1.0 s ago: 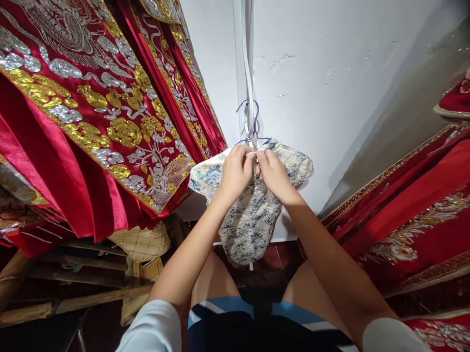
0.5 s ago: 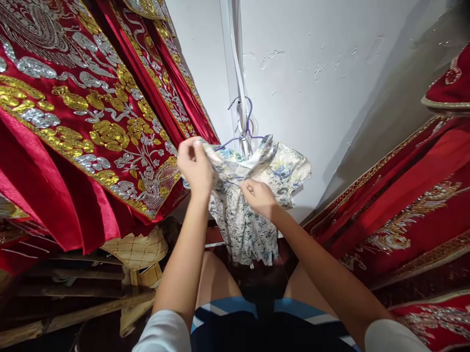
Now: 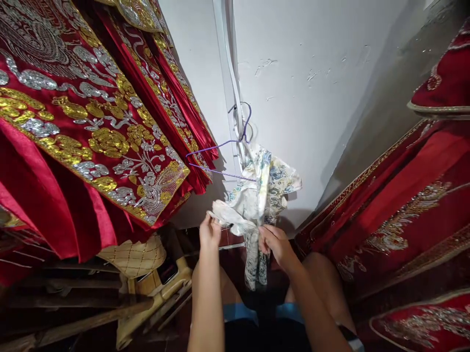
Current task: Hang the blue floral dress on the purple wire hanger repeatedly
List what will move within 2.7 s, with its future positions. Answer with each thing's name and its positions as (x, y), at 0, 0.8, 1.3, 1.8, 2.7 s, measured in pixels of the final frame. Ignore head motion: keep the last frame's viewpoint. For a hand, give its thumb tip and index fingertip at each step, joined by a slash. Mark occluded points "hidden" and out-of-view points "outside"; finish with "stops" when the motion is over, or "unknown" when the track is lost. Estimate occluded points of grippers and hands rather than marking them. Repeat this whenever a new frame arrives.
blue floral dress: (256, 207) (285, 265) (276, 258) (267, 250) (231, 216)
left hand: (212, 208)/(212, 209) outside (276, 231)/(288, 253) (235, 242)/(216, 244) (183, 190)/(181, 185)
right hand: (258, 227)/(264, 242) (306, 296)/(308, 299) unknown

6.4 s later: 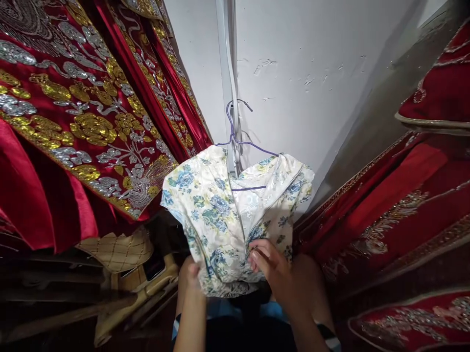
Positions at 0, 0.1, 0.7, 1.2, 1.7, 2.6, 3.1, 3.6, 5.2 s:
blue floral dress: (231, 220) (230, 221) (233, 217) (237, 212) (238, 207) (240, 206) (239, 194) (248, 209) (236, 239)
right hand: (253, 250)/(250, 249) (249, 248)/(253, 256) (256, 244)/(265, 259) (257, 248)/(257, 260) (258, 243)/(258, 253) (252, 167)/(249, 172) (251, 189)/(253, 196) (253, 238)/(256, 249) (260, 239)/(254, 248)

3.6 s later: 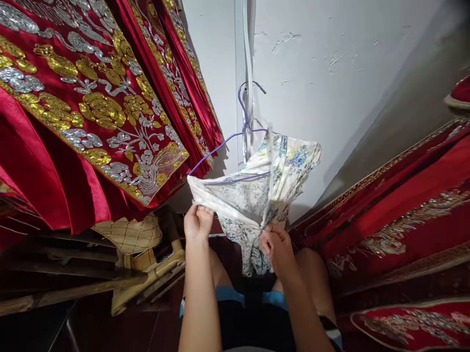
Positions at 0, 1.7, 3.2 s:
blue floral dress: (257, 200) (245, 230) (250, 213)
purple wire hanger: (246, 149) (246, 149) (266, 151)
left hand: (194, 195)/(196, 186) (309, 284)/(321, 266) (211, 158)/(216, 145)
right hand: (262, 230)/(264, 241) (270, 231)/(263, 240) (281, 178)/(281, 176)

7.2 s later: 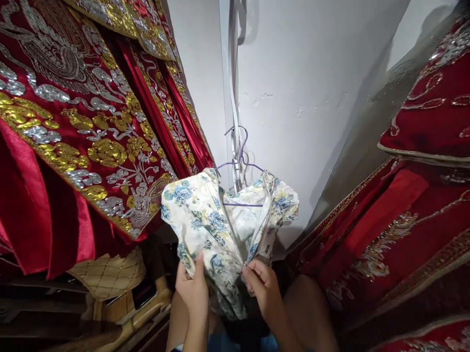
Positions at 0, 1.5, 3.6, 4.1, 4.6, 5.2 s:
blue floral dress: (226, 237) (238, 239) (256, 346) (271, 319) (233, 262) (245, 250)
purple wire hanger: (239, 179) (239, 179) (239, 179) (239, 179) (239, 179) (250, 185)
left hand: (205, 255)/(197, 253) (251, 286)/(254, 294) (289, 283)/(292, 287) (257, 311)/(252, 308) (191, 233)/(188, 237) (200, 214)/(203, 217)
right hand: (244, 267)/(251, 285) (252, 236)/(255, 244) unknown

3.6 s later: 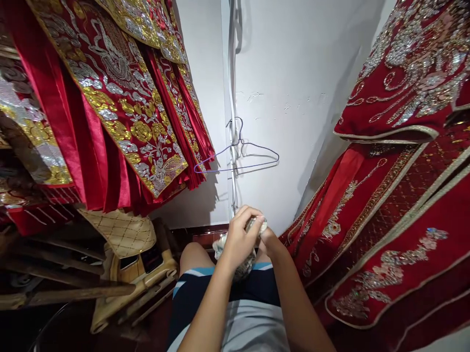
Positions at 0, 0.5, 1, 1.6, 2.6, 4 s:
blue floral dress: (239, 252) (251, 245) (228, 222) (237, 214) (243, 216) (244, 206)
purple wire hanger: (238, 156) (238, 156) (238, 156) (242, 161) (254, 159) hidden
left hand: (262, 218)/(264, 223) (241, 241)/(240, 248) (195, 198)/(193, 203) (202, 184)/(205, 187) (204, 178)/(206, 179) (199, 174)/(198, 175)

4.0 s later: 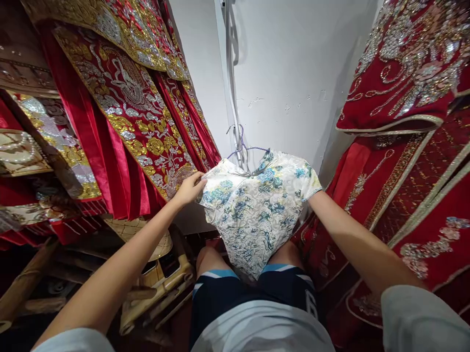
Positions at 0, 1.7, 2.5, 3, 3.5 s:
blue floral dress: (253, 207) (214, 202) (237, 213) (242, 211) (244, 201)

